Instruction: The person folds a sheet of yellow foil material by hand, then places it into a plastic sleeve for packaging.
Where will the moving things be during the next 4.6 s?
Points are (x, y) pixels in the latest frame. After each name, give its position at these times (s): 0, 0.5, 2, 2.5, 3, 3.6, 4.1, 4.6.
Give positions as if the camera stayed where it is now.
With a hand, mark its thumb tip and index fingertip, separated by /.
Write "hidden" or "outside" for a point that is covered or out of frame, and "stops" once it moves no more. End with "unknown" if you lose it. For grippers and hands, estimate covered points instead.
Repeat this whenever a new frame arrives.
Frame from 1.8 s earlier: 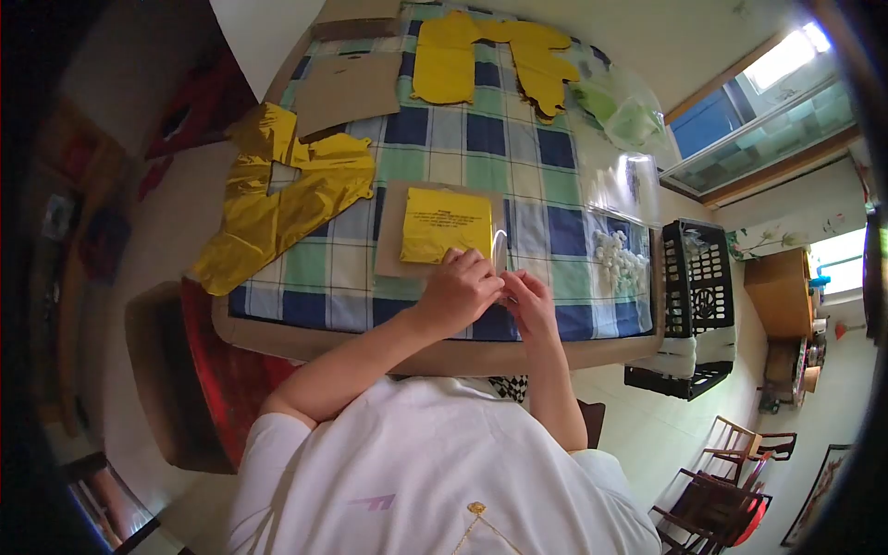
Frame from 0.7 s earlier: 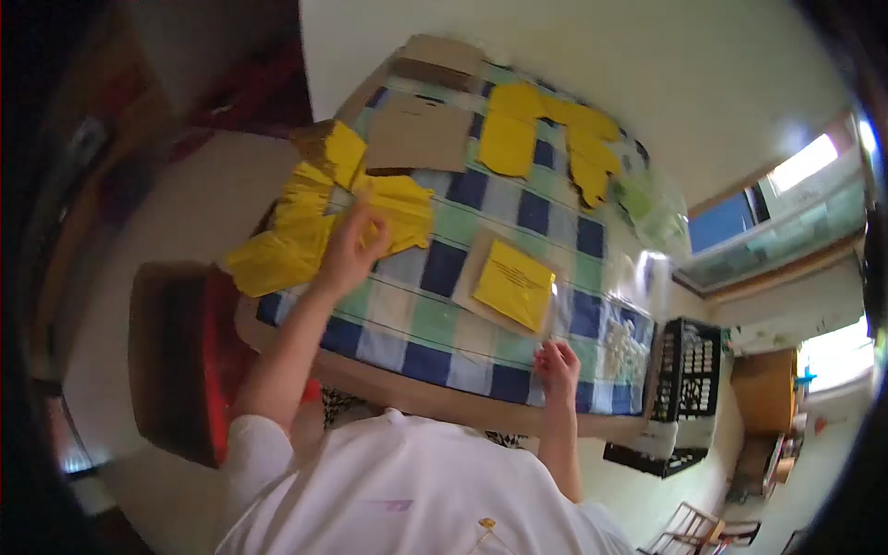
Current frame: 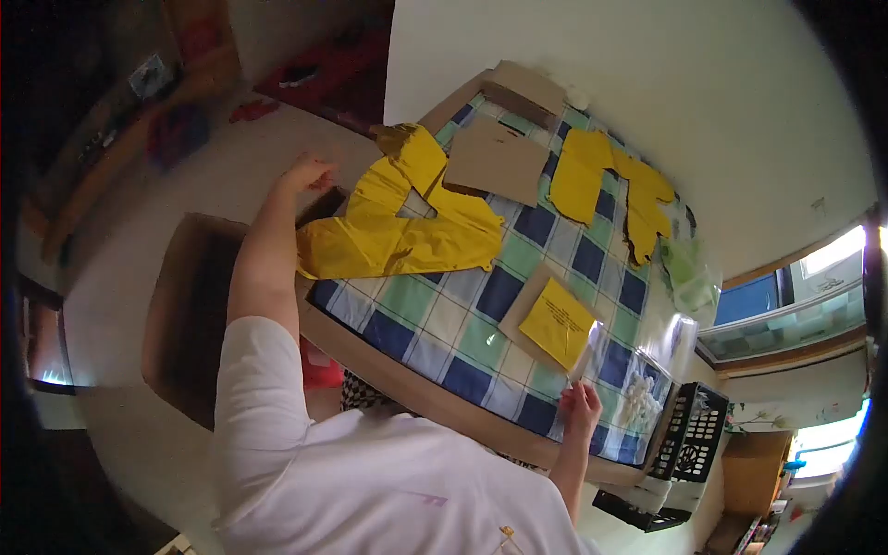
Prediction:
clear plastic sleeve with folded yellow foil and card: (555, 323) (553, 321) (560, 329) (560, 331) (568, 338) (407, 294) (182, 339) hidden
left hand: (338, 164)/(331, 174) (321, 182)/(321, 177) (505, 340)/(506, 336) (501, 335)/(509, 331) (570, 301)/(589, 278) (337, 292)/(355, 272) (153, 336)/(165, 331) (190, 342)/(193, 341)
right hand: (577, 381)/(575, 385) (576, 381)/(573, 386) (577, 382)/(584, 377) (592, 378)/(597, 371) (583, 382)/(588, 380) (547, 386)/(553, 373) stops

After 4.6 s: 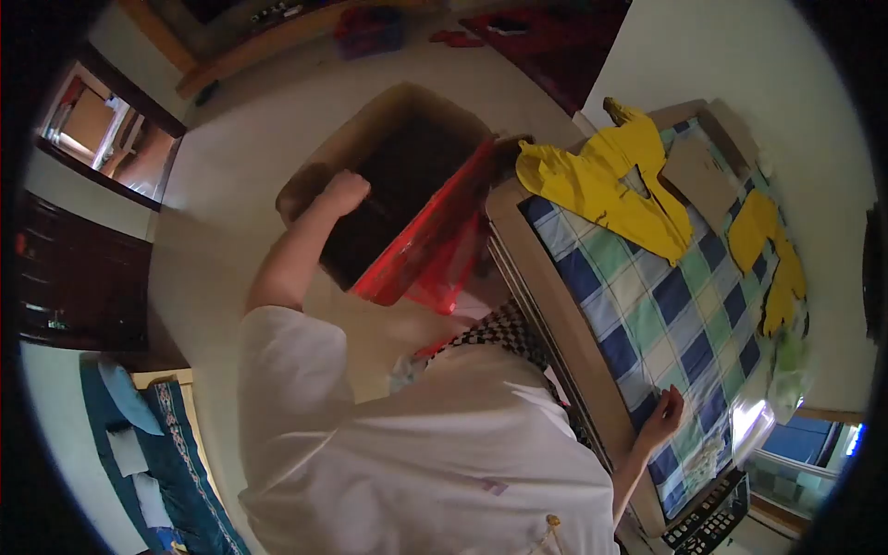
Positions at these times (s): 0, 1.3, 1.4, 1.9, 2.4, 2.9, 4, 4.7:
gold foil letter A balloon: (615, 187) (615, 187) (615, 187) (615, 187) (615, 187) (615, 187) (556, 114) outside
left hand: (354, 194)/(356, 195) (386, 215)/(389, 212) (382, 215)/(384, 213) (650, 252)/(658, 243) (684, 183)/(684, 183) (654, 257)/(656, 249) (557, 34)/(540, 32) outside
right hand: (666, 395)/(671, 387) (665, 394)/(666, 387) (666, 397)/(665, 391) (677, 309)/(680, 299) (678, 306)/(681, 296) (683, 298)/(691, 283) (669, 270)/(677, 245) (667, 269)/(676, 246)

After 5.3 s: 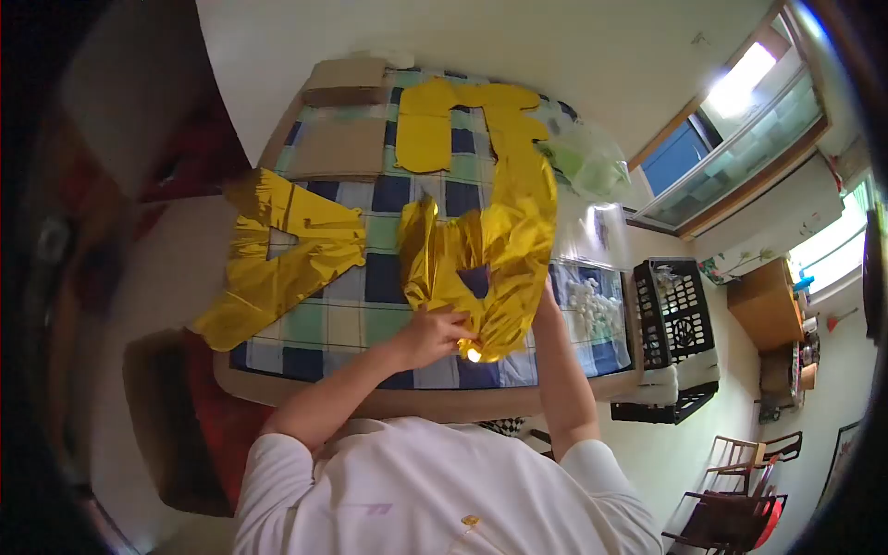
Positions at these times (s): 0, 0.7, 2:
gold foil letter A balloon: (486, 264) (471, 275) (469, 259)
left hand: (456, 353)/(474, 335) (436, 307)/(434, 275) (436, 303)/(429, 272)
right hand: (527, 256)/(508, 251) (553, 219)/(562, 208) (538, 127)/(543, 121)

